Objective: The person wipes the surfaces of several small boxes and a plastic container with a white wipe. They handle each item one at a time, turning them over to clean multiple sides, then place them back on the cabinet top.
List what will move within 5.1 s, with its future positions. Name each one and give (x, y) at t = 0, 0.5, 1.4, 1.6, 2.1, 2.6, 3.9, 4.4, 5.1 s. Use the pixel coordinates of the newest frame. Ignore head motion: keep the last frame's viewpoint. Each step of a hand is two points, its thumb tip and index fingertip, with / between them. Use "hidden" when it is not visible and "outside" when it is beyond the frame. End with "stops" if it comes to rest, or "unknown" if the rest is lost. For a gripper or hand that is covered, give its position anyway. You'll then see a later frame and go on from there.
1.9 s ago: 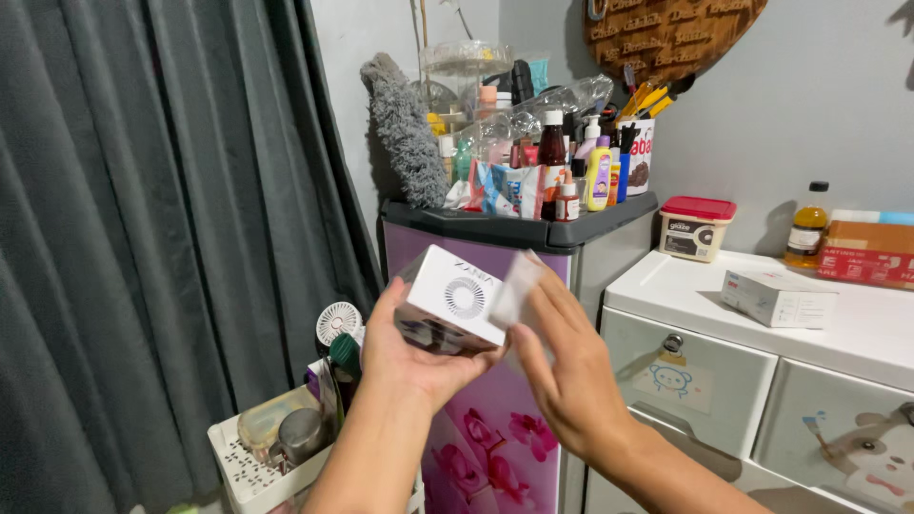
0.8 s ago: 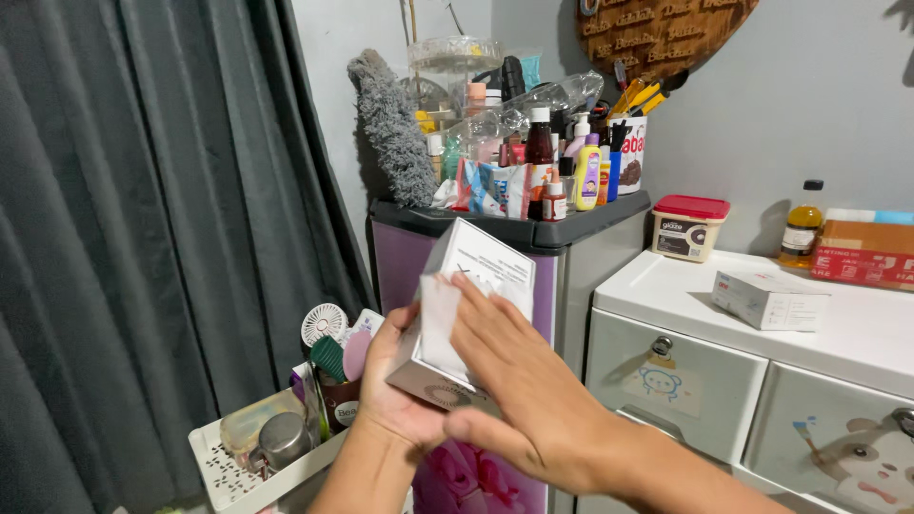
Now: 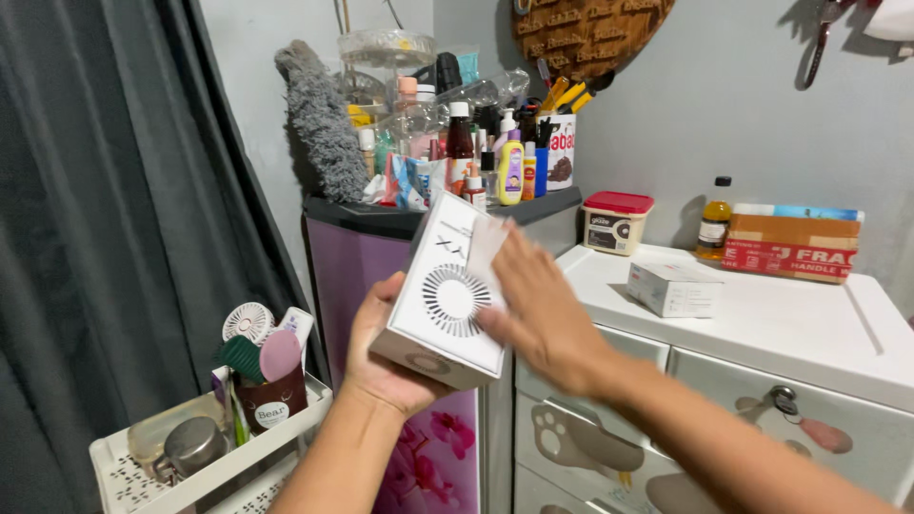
white mini projector box: (446, 293) (550, 254) (654, 153) (687, 157) (716, 222) (710, 229) (724, 225) (709, 223) (709, 223)
white One Swabs box: (674, 290) (674, 290) (674, 290) (674, 290) (674, 290) (674, 290) (674, 290) (674, 290) (692, 292)
white wipe: (487, 246) (522, 283) (712, 248) (725, 246) (782, 282) (779, 273) (778, 226) (789, 225) (764, 312)
small bottle of yellow liquid with black cap: (714, 221) (714, 221) (714, 221) (714, 221) (714, 221) (714, 221) (738, 212) (728, 209) (728, 209)
left hand: (397, 274)/(458, 261) (464, 250)/(504, 242) (667, 170)/(596, 149) (710, 163)/(632, 153) (667, 247)/(663, 225) (663, 266)/(661, 243) (682, 259)/(671, 251) (667, 229)/(659, 222) (657, 267)/(636, 289)
right hand: (478, 311)/(492, 234) (543, 334)/(524, 267) (663, 185)/(661, 214) (690, 186)/(678, 206) (741, 231)/(734, 259) (718, 241)/(728, 250) (735, 196)/(739, 193) (734, 194)/(743, 178) (704, 263)/(703, 282)

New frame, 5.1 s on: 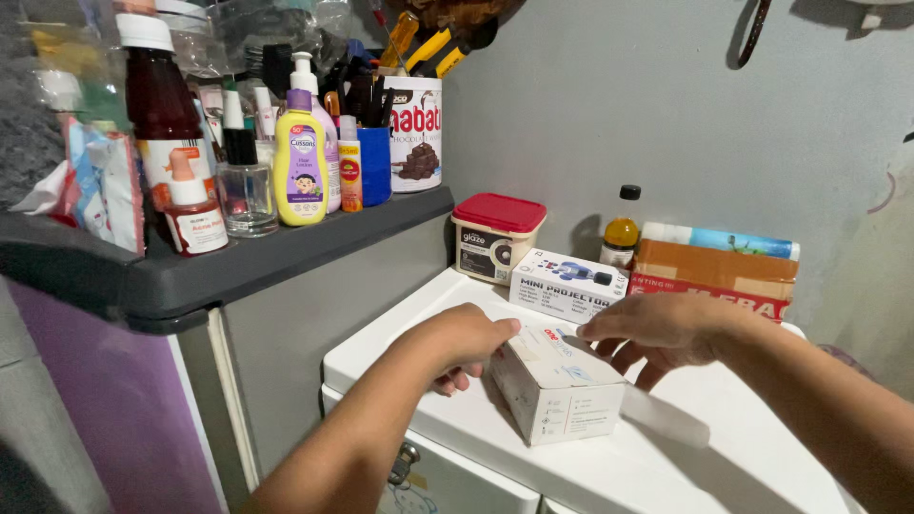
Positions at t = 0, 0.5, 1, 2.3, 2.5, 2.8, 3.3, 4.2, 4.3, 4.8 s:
white One Swabs box: (557, 383) (527, 343) (431, 310) (455, 296) (443, 296) (430, 292) (436, 289) (418, 293) (411, 296) (431, 383)
white wipe: (660, 414) (599, 413) (534, 306) (599, 336) (554, 321) (523, 298) (529, 320) (512, 264) (514, 244) (450, 331)
left hand: (513, 327)/(485, 356) (490, 311)/(480, 310) (380, 285)/(375, 291) (407, 272)/(417, 280) (393, 275)/(404, 282) (381, 271)/(388, 277) (387, 269)/(398, 277) (379, 279)/(384, 290) (374, 281)/(382, 292) (378, 333)/(394, 347)
right hand: (580, 325)/(579, 349) (595, 350)/(571, 333) (521, 274)/(519, 275) (615, 327)/(603, 318) (556, 323)/(554, 320) (531, 284)/(522, 260) (568, 307)/(563, 262) (519, 242)/(509, 244) (529, 210)/(505, 218) (489, 231)/(479, 238)

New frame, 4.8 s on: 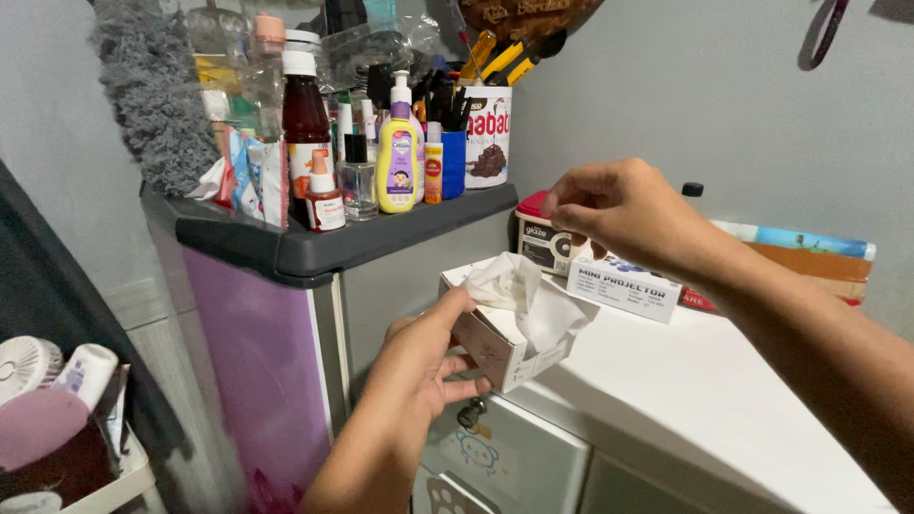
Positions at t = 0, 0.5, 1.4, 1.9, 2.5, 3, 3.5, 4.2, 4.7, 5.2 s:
white One Swabs box: (511, 331) (503, 331) (442, 400) (310, 396) (325, 402) (343, 391) (347, 369) (307, 354) (322, 346) (336, 368)
white wipe: (526, 297) (569, 399) (409, 312) (271, 315) (302, 396) (341, 409) (303, 416) (342, 391) (302, 435) (354, 398)
left hand: (471, 293)/(480, 309) (473, 333)/(472, 326) (430, 352)/(440, 340) (305, 375)/(298, 327) (313, 387)/(327, 343) (309, 378)/(336, 335) (307, 360)/(325, 330) (250, 340)/(275, 324) (276, 332)/(276, 298) (289, 357)/(292, 300)
right hand: (561, 218)/(552, 224) (614, 460)/(582, 418) (465, 415)/(423, 331) (318, 393)/(296, 326) (332, 409)/(318, 381) (354, 455)/(349, 430) (335, 459)/(328, 430) (350, 430)/(351, 405) (327, 461)/(326, 443) (383, 431)/(376, 411)

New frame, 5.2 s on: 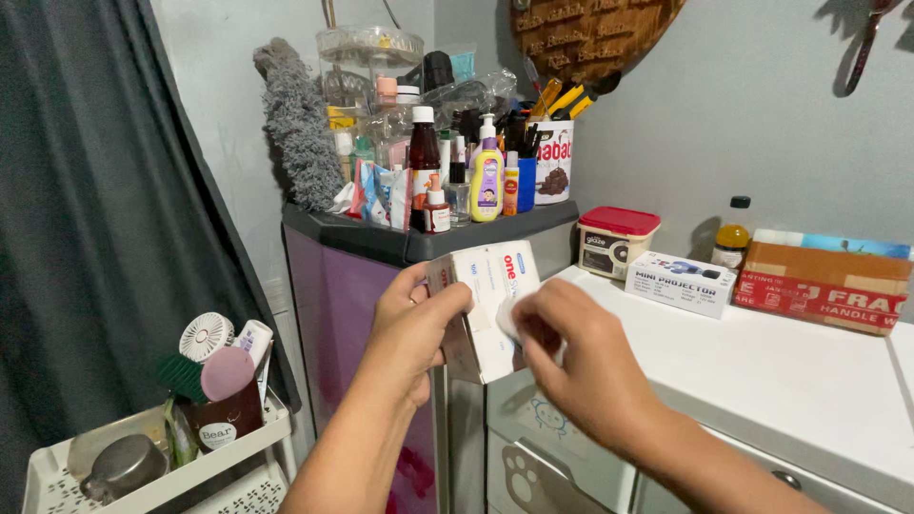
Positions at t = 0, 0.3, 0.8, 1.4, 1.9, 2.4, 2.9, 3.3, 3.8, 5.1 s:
white One Swabs box: (486, 308) (498, 332) (498, 313) (509, 362) (482, 332) (483, 336) (486, 341) (483, 337) (493, 346) (528, 313)
white wipe: (510, 317) (538, 278) (576, 340) (488, 293) (465, 291) (485, 293) (528, 309) (500, 279) (547, 303) (540, 266)
left hand: (464, 296)/(451, 268) (481, 311)/(480, 285) (461, 297)/(467, 282) (494, 325)/(495, 300) (486, 332)/(476, 275) (504, 340)/(483, 290) (483, 339)/(467, 284) (480, 332)/(464, 280) (479, 336)/(455, 295) (517, 312)/(500, 289)
right hand: (528, 338)/(524, 324) (546, 298)/(542, 285) (587, 316)/(580, 309) (514, 293)/(502, 273) (500, 309)/(482, 286) (504, 317)/(492, 290) (542, 305)/(524, 279) (520, 288)/(501, 272) (553, 317)/(526, 320) (558, 305)/(524, 261)

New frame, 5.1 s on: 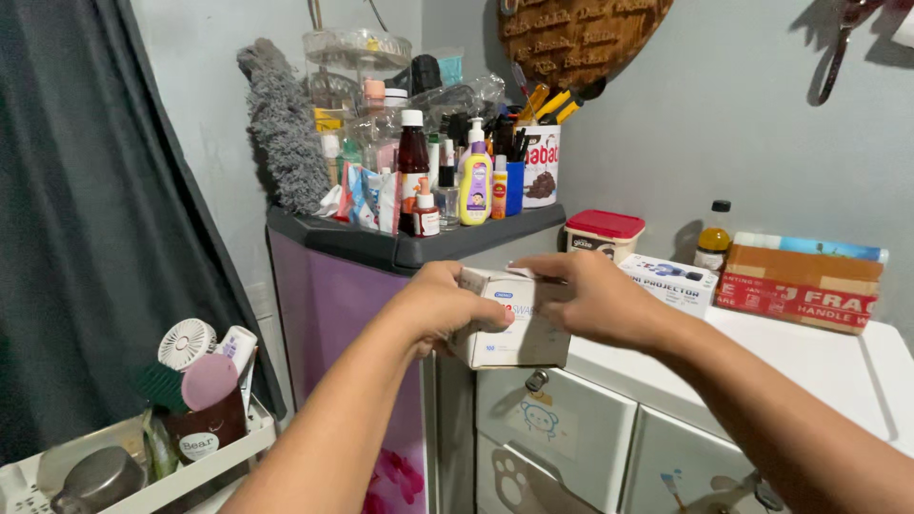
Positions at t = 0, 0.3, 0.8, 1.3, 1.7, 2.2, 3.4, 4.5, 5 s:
white One Swabs box: (514, 320) (515, 312) (476, 284) (464, 284) (478, 295) (475, 287) (486, 304) stops
white wipe: (526, 273) (530, 267) (561, 308) (531, 299) (538, 245) (513, 275) (527, 253) (569, 329) (555, 333)
left hand: (503, 319)/(486, 295) (503, 307)/(490, 285) (449, 282)/(456, 278) (426, 283)/(443, 295) (452, 287)/(478, 293) (440, 294)/(462, 298) (456, 295)/(473, 307) (457, 299)/(468, 316) (452, 301)/(463, 317)
right hand: (544, 312)/(509, 268) (537, 273)/(527, 256) (584, 272)/(570, 283) (549, 273)/(538, 278) (513, 289)/(503, 276) (514, 297)/(506, 288) (530, 264)/(535, 249) (539, 266)/(543, 267) (537, 268)/(534, 271)

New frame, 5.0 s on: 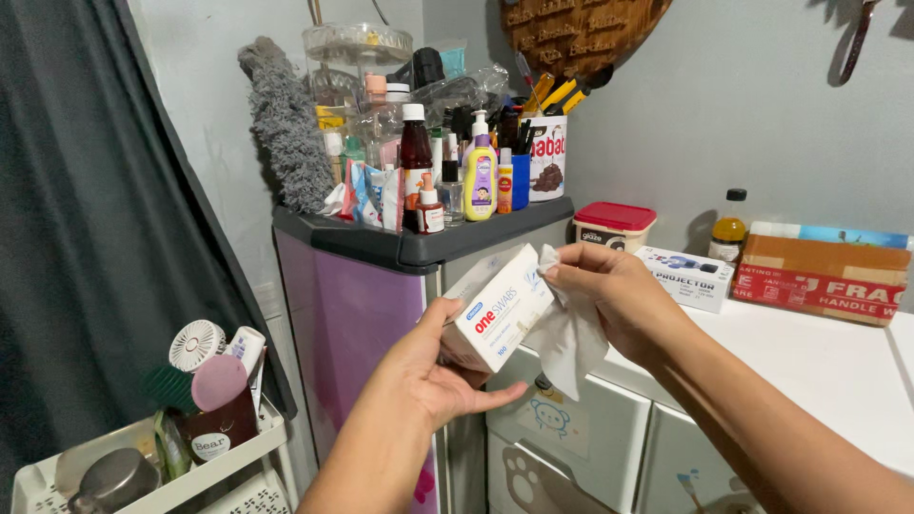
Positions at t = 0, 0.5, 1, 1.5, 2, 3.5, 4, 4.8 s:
white One Swabs box: (498, 307) (494, 305) (506, 291) (518, 253) (515, 253) (475, 265) (455, 254) (474, 277)
white wipe: (568, 331) (558, 331) (571, 320) (505, 269) (553, 253) (509, 250) (533, 299) (570, 292)
left hand: (464, 301)/(475, 316) (460, 301)/(475, 318) (473, 284)/(489, 300) (475, 258)/(501, 262) (484, 254)/(507, 259) (442, 240)/(506, 260) (399, 228)/(477, 247) (437, 255)/(498, 252)
right hand: (550, 266)/(547, 269) (557, 283)/(544, 268) (562, 266)/(555, 255) (515, 330)/(494, 292) (547, 274)/(556, 237) (500, 304)/(513, 224) (562, 309)/(548, 280) (580, 275)/(569, 271)

